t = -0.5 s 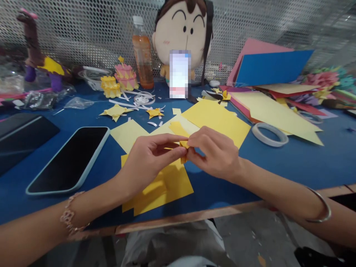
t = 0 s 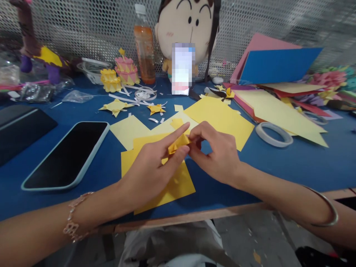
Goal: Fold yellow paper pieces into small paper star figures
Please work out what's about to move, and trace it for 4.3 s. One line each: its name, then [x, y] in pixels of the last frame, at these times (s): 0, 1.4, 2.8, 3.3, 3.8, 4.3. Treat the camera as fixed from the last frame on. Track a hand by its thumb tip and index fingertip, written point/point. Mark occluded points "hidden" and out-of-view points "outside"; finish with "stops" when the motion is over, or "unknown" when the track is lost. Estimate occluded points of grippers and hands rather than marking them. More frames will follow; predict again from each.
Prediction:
small folded yellow paper star: [179, 145] [177, 145] [175, 152] [173, 150] stops
black smartphone in light blue case: [69, 154] [69, 154] [69, 154] [69, 154] [69, 154] [60, 150]
left hand: [190, 146]/[189, 122] [182, 145]/[188, 131] [182, 139]/[184, 139] [179, 143]/[183, 144] [154, 133]/[152, 116] [104, 119]/[106, 111]
right hand: [189, 141]/[192, 147] [187, 140]/[185, 142] [185, 141]/[185, 145] [188, 143]/[185, 148] [191, 140]/[191, 142] [190, 140]/[191, 142]

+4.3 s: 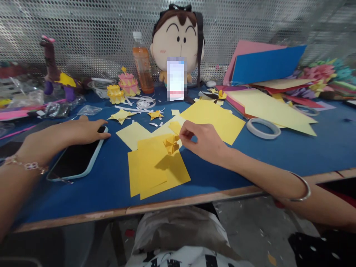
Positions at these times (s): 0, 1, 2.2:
small folded yellow paper star: [171, 145] [168, 154] [168, 149]
black smartphone in light blue case: [80, 153] [79, 145] [79, 145]
left hand: [112, 126]/[113, 119] [175, 149]/[175, 143] [174, 145]/[172, 132]
right hand: [183, 137]/[184, 139] [178, 148]/[169, 148] [178, 147]/[173, 149]

